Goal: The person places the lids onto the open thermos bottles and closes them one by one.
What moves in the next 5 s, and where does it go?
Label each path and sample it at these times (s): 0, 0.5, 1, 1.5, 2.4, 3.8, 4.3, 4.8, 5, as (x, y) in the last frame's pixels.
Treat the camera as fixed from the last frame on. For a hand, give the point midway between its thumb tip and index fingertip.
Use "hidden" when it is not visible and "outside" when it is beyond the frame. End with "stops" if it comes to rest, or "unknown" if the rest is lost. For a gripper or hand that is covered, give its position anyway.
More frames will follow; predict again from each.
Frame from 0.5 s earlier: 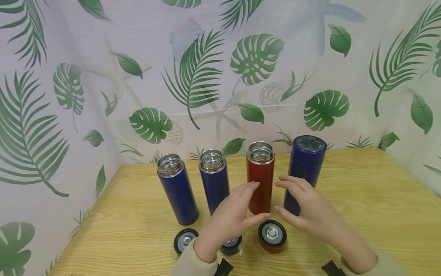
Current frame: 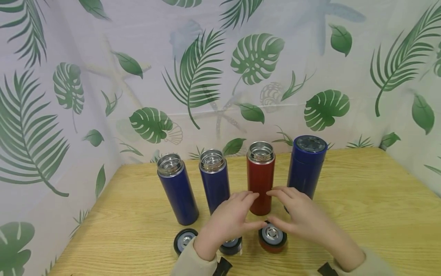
red thermos lid: (273, 237) (273, 237) (273, 237) (269, 236) (273, 229) (296, 184) (300, 181) (300, 177) (300, 174)
left hand: (266, 202) (268, 211) (268, 216) (267, 217) (265, 191) (267, 165) (264, 162) (261, 163) (261, 163)
right hand: (270, 200) (266, 211) (266, 222) (268, 228) (272, 220) (291, 178) (295, 174) (296, 172) (297, 171)

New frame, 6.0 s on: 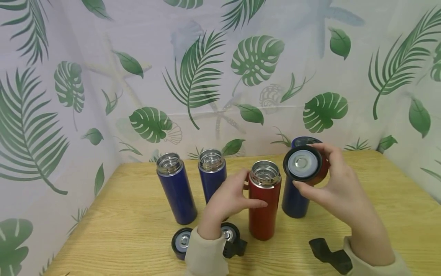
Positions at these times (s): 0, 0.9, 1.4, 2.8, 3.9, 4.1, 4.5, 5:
red thermos lid: (305, 165) (298, 166) (284, 168) (266, 173) stops
red thermos bottle: (264, 201) (265, 206) (265, 206) (264, 209) stops
right hand: (305, 164) (295, 164) (281, 164) (270, 176) (271, 167) stops

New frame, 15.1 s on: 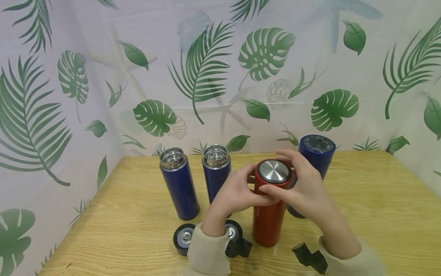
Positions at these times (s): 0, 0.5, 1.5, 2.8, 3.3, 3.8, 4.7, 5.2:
red thermos lid: (274, 175) (273, 175) (273, 175) (274, 176) (273, 175) (274, 175) (272, 154) (272, 151)
red thermos bottle: (269, 212) (269, 212) (269, 212) (269, 212) (269, 213) (269, 211) (270, 188) (270, 186)
left hand: (275, 179) (274, 179) (273, 180) (275, 181) (274, 182) (276, 183) (272, 164) (270, 160)
right hand: (272, 166) (271, 169) (271, 169) (270, 172) (271, 171) (283, 167) stops

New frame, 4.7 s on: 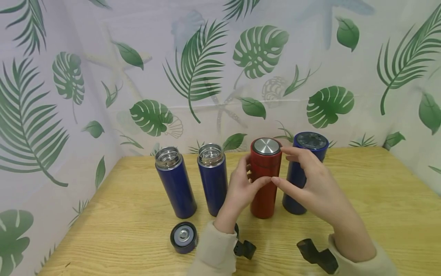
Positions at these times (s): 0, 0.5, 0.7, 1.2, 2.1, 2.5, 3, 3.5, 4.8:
left hand: (266, 161) (265, 158) (262, 157) (265, 171) (213, 180) (212, 185) (212, 190) stops
right hand: (279, 162) (278, 163) (277, 163) (287, 166) (248, 169) (237, 176) (224, 198) (223, 214) (225, 227)

